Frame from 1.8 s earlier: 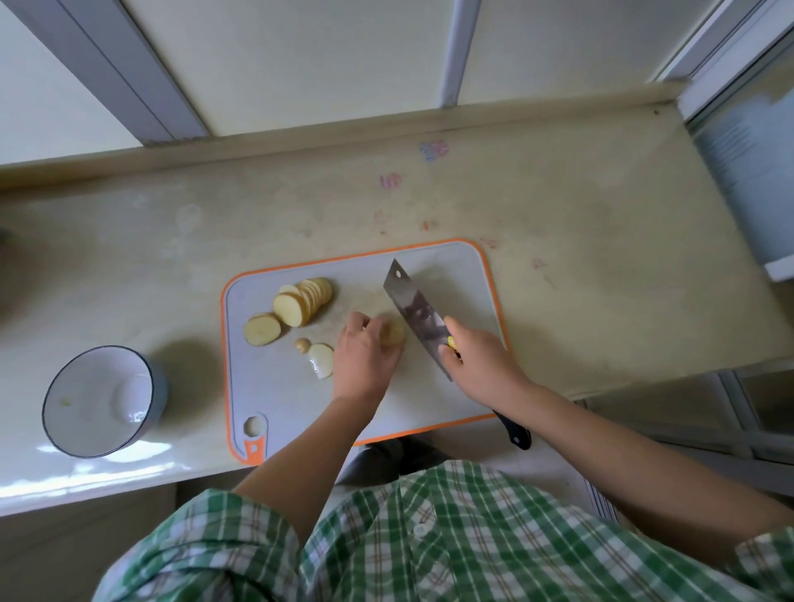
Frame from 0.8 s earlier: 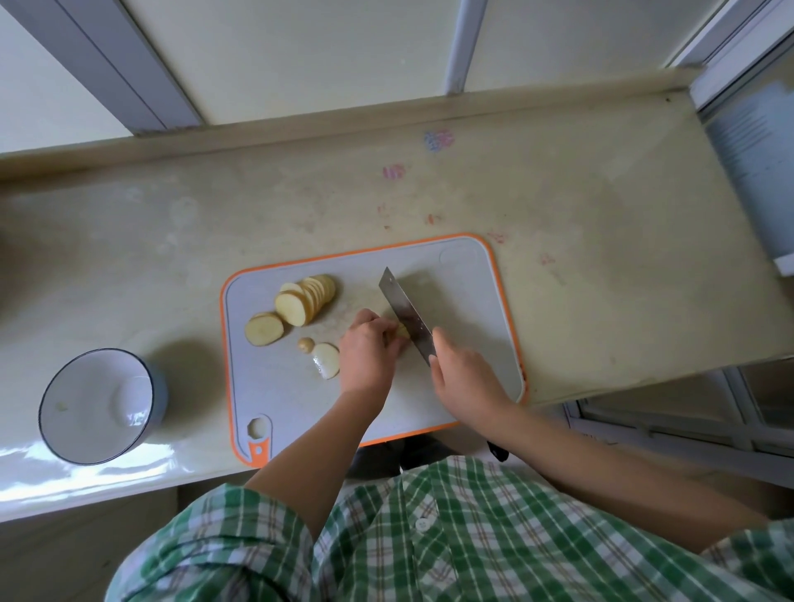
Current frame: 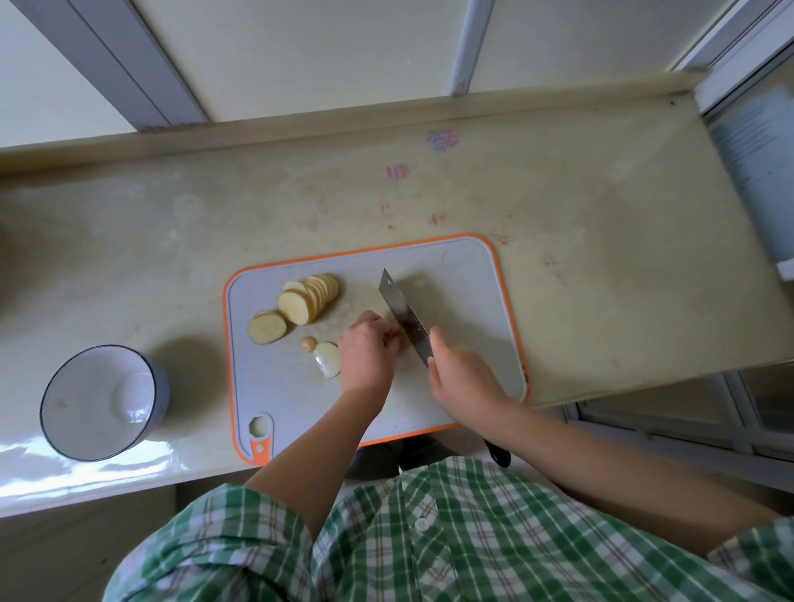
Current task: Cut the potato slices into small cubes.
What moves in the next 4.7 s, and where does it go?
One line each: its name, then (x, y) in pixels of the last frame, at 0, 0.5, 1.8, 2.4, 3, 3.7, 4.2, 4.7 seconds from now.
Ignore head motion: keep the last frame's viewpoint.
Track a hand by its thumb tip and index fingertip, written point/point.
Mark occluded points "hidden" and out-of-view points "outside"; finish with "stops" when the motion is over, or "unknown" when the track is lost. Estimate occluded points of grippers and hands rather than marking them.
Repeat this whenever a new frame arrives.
cleaver with black handle: (414, 330) (422, 327) (420, 337) (410, 334) (410, 331) (466, 331) (405, 315) (421, 321)
left hand: (398, 339)/(400, 336) (399, 337)/(394, 324) (390, 339)/(392, 336) (390, 338)/(394, 333) (392, 336)/(395, 333) (368, 344)/(368, 340) (218, 389)/(245, 387) (317, 359)/(314, 341)
right hand: (431, 354)/(430, 339) (436, 343)/(437, 329) (434, 353)/(435, 333) (428, 357)/(427, 334) (426, 352)/(428, 332) (468, 342)/(471, 342) (410, 324)/(422, 331) (440, 329)/(434, 332)

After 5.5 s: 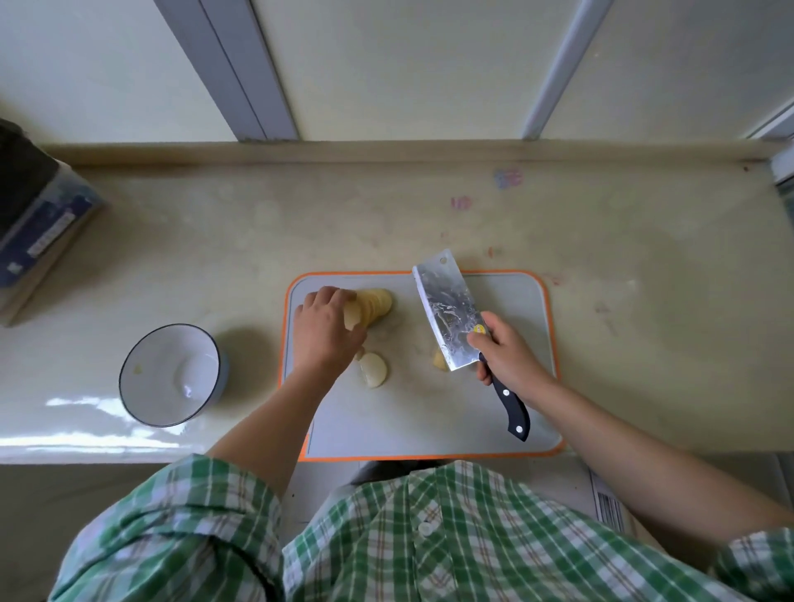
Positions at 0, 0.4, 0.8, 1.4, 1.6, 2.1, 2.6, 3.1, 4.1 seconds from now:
cleaver with black handle: (458, 323) (460, 319) (462, 341) (460, 376) (489, 350) (499, 348) (494, 345) (483, 353) (456, 368)
stack of potato slices, cut into pieces: hidden hidden (341, 323) (370, 331) (390, 331) (417, 352) stops
left hand: (355, 326)/(349, 297) (346, 331)/(340, 312) (354, 331)/(344, 321) (375, 342)/(355, 335) (395, 341)/(374, 336) (404, 367)/(404, 348) (421, 372)/(418, 338) (420, 375)/(413, 343) (408, 351)/(399, 339)
right hand: (472, 335)/(472, 338) (474, 332)/(476, 336) (479, 355)/(478, 352) (483, 387)/(488, 389) (511, 366)/(511, 361) (523, 362)/(529, 366) (517, 357)/(526, 365) (502, 365)/(496, 364) (469, 380)/(470, 372)

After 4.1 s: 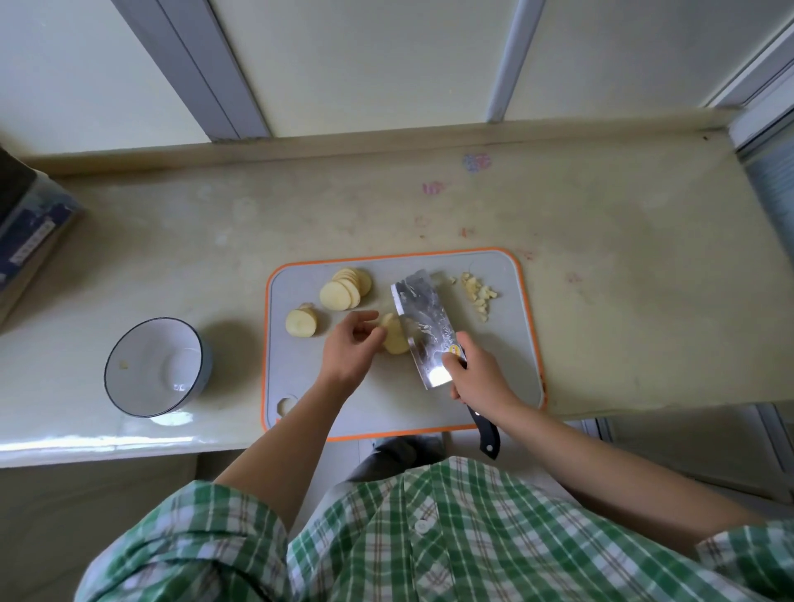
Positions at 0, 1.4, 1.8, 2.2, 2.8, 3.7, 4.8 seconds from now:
cleaver with black handle: (434, 343) (456, 334) (460, 331) (453, 332) (442, 320) stops
stack of potato slices, cut into pieces: (395, 335) (423, 336) stops
left hand: (385, 328)/(378, 319) (441, 352)/(408, 326) (434, 349)/(409, 321) (422, 341)/(410, 328) (420, 341)/(408, 326) (419, 337)/(407, 328) (413, 332)/(406, 333)
right hand: (447, 353)/(449, 346) (477, 354)/(479, 350) (482, 344)/(483, 344) (474, 348)/(477, 346) (459, 339)/(460, 327) (455, 344)/(455, 333) (459, 344)/(461, 337)

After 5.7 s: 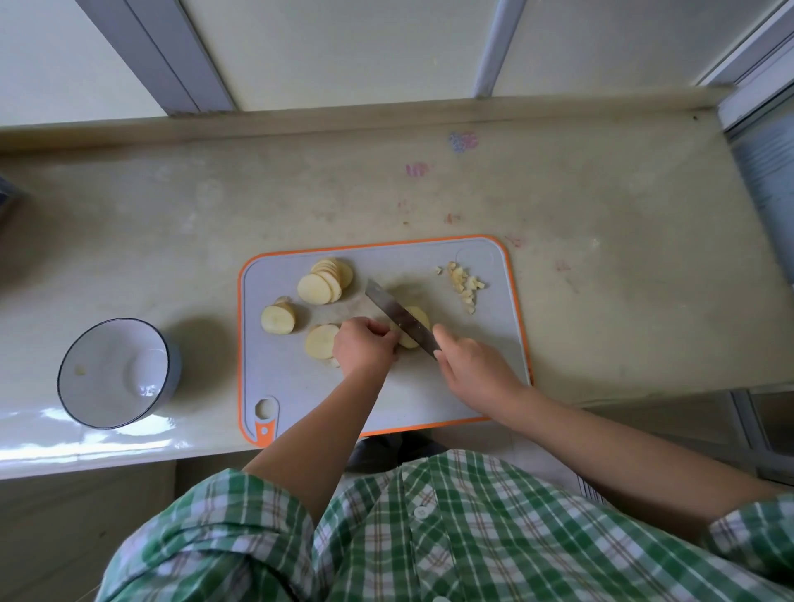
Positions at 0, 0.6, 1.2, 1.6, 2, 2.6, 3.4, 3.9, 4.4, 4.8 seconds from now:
cleaver with black handle: (416, 329) (418, 335) (408, 322) (473, 299) (460, 317) (446, 318) (423, 317) (431, 325) (421, 322) (425, 316)
left hand: (394, 330)/(392, 336) (389, 334)/(398, 342) (389, 330)/(395, 340) (400, 336)/(433, 312) (419, 341)/(406, 312) (407, 345)/(394, 322) (417, 342)/(409, 309) (410, 341)/(396, 313) stops
right hand: (436, 347)/(437, 338) (441, 353)/(438, 338) (425, 338)/(426, 324) (485, 316)/(490, 316) (473, 334)/(480, 333) (464, 338)/(469, 337) (446, 348)/(442, 331) (450, 343)/(448, 327) (441, 349)/(438, 328) (440, 336)/(441, 313)

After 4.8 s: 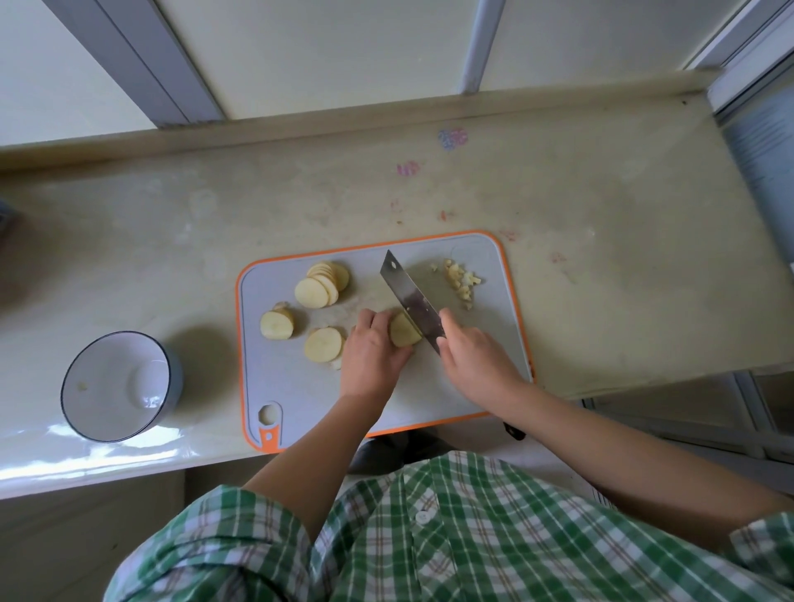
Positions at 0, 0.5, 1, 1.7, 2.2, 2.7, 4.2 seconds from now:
cleaver with black handle: (423, 314) (413, 325) (417, 321) (408, 327) (409, 334) (404, 330) (421, 353)
stack of potato slices, cut into pieces: (404, 329) (403, 327) (401, 332) (405, 326) (410, 326) (410, 323) (457, 293)
left hand: (410, 345)/(394, 314) (406, 346)/(394, 329) (403, 346)/(387, 327) (402, 344)/(389, 331) (398, 345)/(389, 336) (396, 344)/(390, 340) (358, 369)/(361, 352)
right hand: (439, 334)/(439, 311) (435, 348)/(429, 320) (434, 341)/(432, 322) (427, 350)/(425, 323) (429, 354)/(426, 328) (425, 353)/(422, 329) (438, 360)/(444, 357)

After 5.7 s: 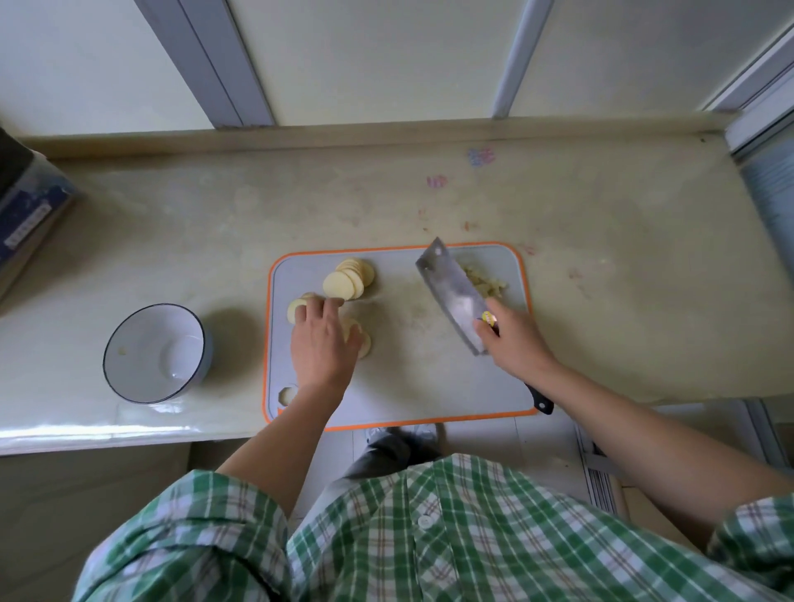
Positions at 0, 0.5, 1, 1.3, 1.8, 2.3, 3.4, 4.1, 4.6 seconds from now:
cleaver with black handle: (463, 308) (453, 305) (460, 302) (469, 317) (464, 325) (455, 317) (462, 315) (457, 314) (446, 313)
stack of round potato slices: (340, 284) (354, 292) (407, 298) (418, 328) (415, 322) (412, 322) (428, 323) stops
left hand: (352, 327)/(338, 305) (336, 316)/(344, 290) (405, 308)/(400, 295) (427, 354)/(406, 322) (422, 335)/(402, 305) (419, 335)/(391, 313) (421, 327)/(416, 313) (424, 321)/(416, 319) (423, 322)/(417, 320)
right hand: (478, 320)/(487, 325) (463, 317)/(479, 321) (474, 313)/(488, 321) (483, 330)/(500, 336) (480, 340)/(491, 342) (473, 338)/(474, 331) (484, 339)/(485, 336) (477, 332)/(480, 331) (467, 339)/(463, 329)

